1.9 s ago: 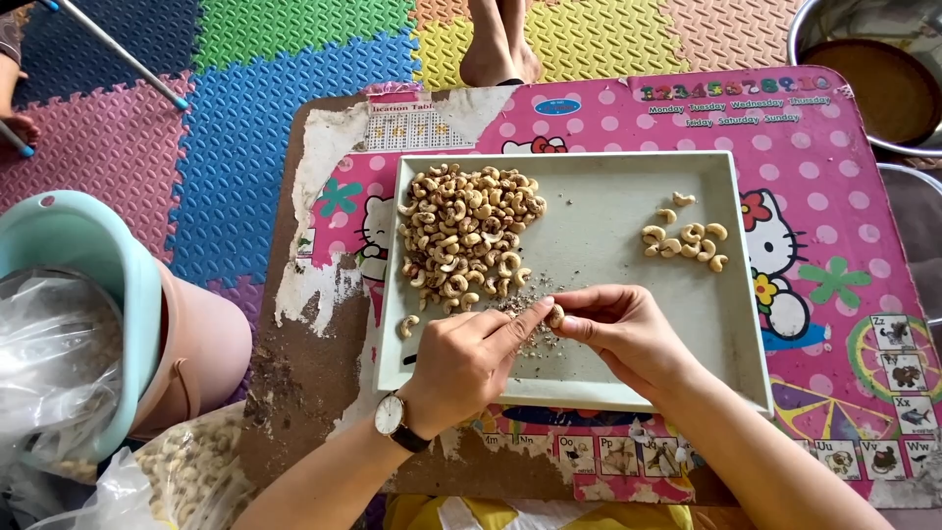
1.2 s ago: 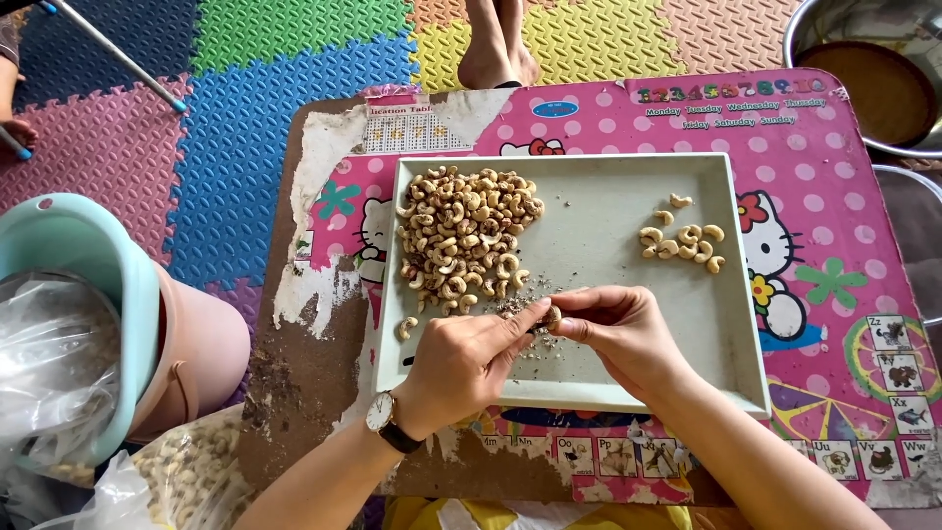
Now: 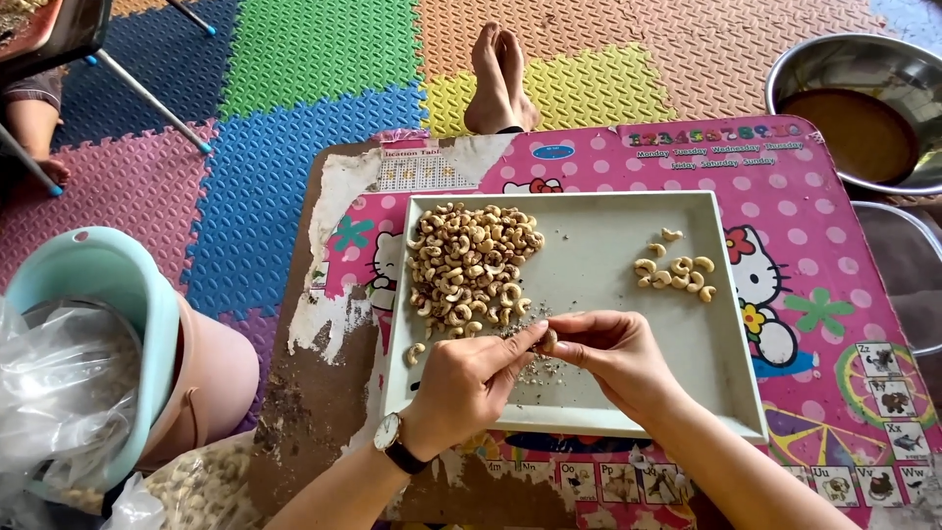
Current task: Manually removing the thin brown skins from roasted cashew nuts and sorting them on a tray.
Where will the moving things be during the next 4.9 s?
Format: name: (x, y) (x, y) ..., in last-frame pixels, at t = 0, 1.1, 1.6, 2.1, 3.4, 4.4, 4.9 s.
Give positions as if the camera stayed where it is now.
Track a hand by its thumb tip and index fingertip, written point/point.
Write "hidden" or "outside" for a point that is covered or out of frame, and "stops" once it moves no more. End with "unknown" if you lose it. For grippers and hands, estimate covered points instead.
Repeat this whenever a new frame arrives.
right hand: (560, 352)/(555, 328) (554, 356)/(554, 330) (554, 354)/(555, 333) (555, 360)/(557, 334) (552, 350)/(558, 308) (556, 350)/(556, 313) (566, 339)/(555, 317)

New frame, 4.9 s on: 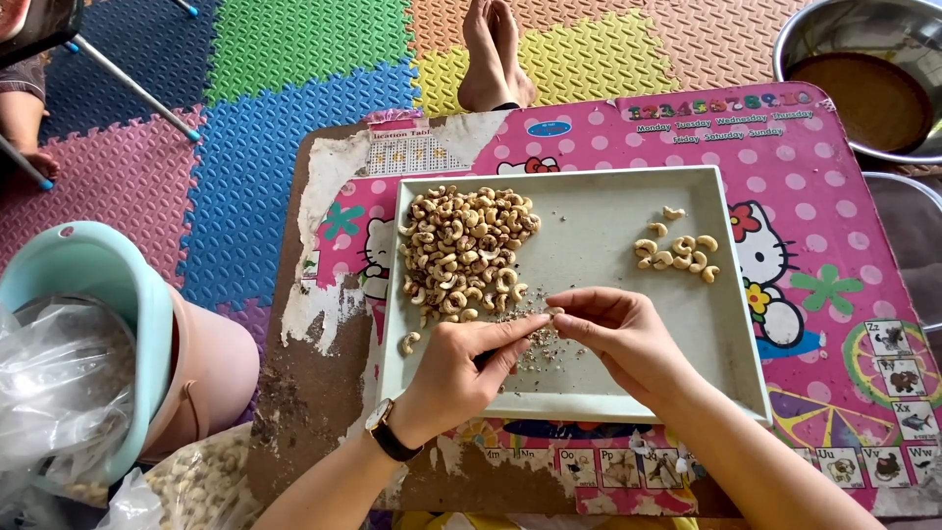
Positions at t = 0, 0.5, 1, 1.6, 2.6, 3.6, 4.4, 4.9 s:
cashew nut: (555, 314) (550, 325) (548, 326) (545, 326) (545, 330) (546, 336) stops
left hand: (521, 353)/(547, 320) (524, 352)/(544, 316) (523, 348)/(537, 306) (512, 342)/(530, 312) (530, 348)/(532, 341) stops
right hand: (566, 325)/(555, 302) (558, 338)/(547, 295) (554, 346)/(547, 314) (553, 347)/(544, 312) (555, 345)/(546, 320) (555, 350)/(542, 325) (562, 352)/(544, 319) (560, 349)/(537, 323)

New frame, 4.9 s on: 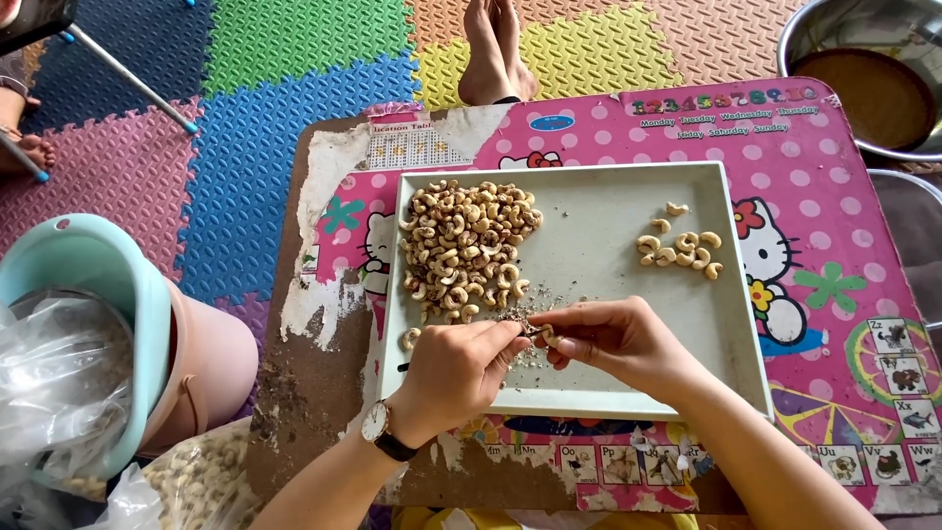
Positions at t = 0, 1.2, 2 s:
left hand: (524, 338)/(526, 336) (527, 337)/(511, 366) (521, 342)/(514, 339)

